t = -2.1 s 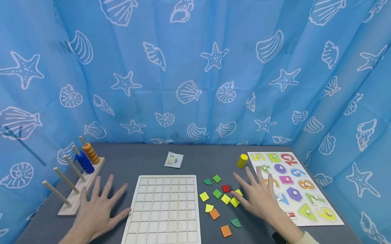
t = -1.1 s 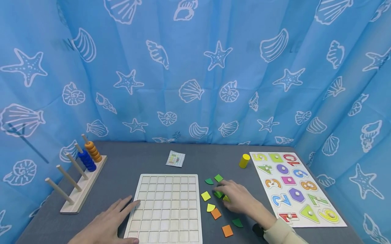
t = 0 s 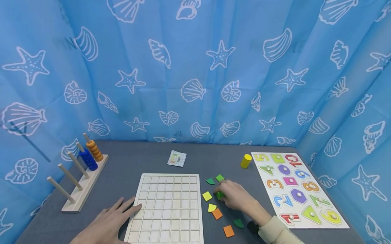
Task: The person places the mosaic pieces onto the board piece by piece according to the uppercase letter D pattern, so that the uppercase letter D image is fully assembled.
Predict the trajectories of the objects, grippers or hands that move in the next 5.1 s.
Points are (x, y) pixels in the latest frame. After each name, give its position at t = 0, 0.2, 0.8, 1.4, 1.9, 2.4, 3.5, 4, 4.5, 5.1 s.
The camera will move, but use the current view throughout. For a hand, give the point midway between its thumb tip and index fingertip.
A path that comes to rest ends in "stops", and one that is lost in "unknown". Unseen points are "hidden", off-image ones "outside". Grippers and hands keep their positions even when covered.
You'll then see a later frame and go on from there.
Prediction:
light green square tile: (219, 195) (219, 195) (201, 186) (165, 183) (150, 186) stops
right hand: (222, 198) (221, 198) (203, 188) (167, 186) (154, 188) (155, 188) (155, 189) (170, 182) (204, 177) (220, 179)

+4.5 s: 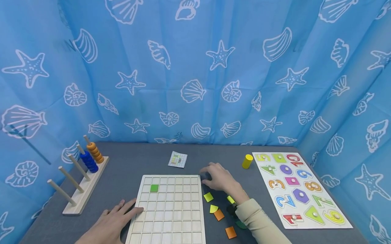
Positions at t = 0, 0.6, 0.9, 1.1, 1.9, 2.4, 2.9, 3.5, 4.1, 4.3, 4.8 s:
light green square tile: (221, 179) (221, 179) (221, 179) (221, 179) (218, 177) (207, 175) (188, 173) (168, 181) (163, 188) stops
right hand: (205, 178) (221, 180) (221, 181) (222, 181) (220, 180) (209, 178) (190, 176) (169, 183) (164, 190) stops

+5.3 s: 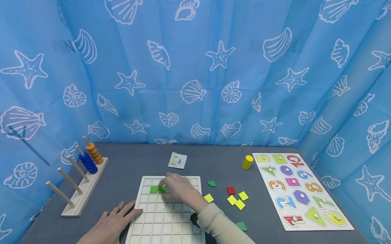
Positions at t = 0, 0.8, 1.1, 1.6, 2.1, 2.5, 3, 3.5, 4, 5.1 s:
yellow square tile: (209, 198) (209, 198) (209, 198) (209, 198) (209, 199) (208, 197) (197, 195) (182, 191) (174, 189) (173, 187)
right hand: (164, 193) (193, 193) (202, 197) (209, 202) (209, 202) (208, 199) (197, 197) (183, 194) (176, 190) (175, 192)

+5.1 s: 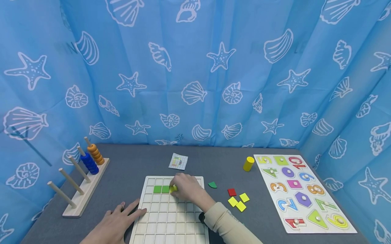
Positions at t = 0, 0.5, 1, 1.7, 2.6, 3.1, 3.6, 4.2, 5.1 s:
dark green quarter-circle tile: (213, 185) (213, 185) (213, 185) (213, 185) (211, 192) (211, 192) (211, 191) (206, 187) (182, 195)
right hand: (175, 193) (178, 191) (195, 193) (217, 190) (215, 190) (215, 192) (213, 195) (211, 192) (184, 199)

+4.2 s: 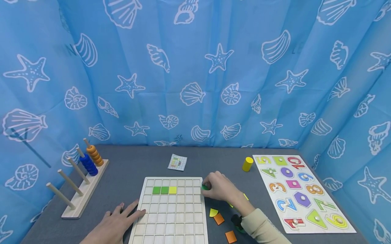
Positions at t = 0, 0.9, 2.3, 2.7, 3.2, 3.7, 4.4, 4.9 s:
dark green quarter-circle tile: (205, 188) (181, 196) (180, 198) stops
red square tile: (231, 192) (231, 192) (231, 192) (231, 192) (231, 192) (230, 191) (221, 193) (219, 194)
right hand: (210, 192) (183, 200) (181, 200) (196, 193) (221, 193) (229, 194) (221, 195) (219, 197)

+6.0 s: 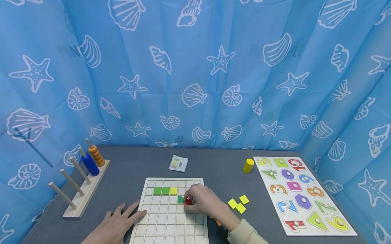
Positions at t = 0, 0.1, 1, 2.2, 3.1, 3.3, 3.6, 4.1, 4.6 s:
red square tile: (189, 201) (186, 203) (180, 207) stops
dark green quarter-circle tile: (241, 230) (241, 230) (241, 230) (241, 230) (241, 230) (242, 230) (238, 227) (234, 224) (234, 223)
right hand: (189, 206) (187, 207) (182, 214) (197, 202) (239, 227) (241, 234) (239, 232) (233, 228) (233, 228)

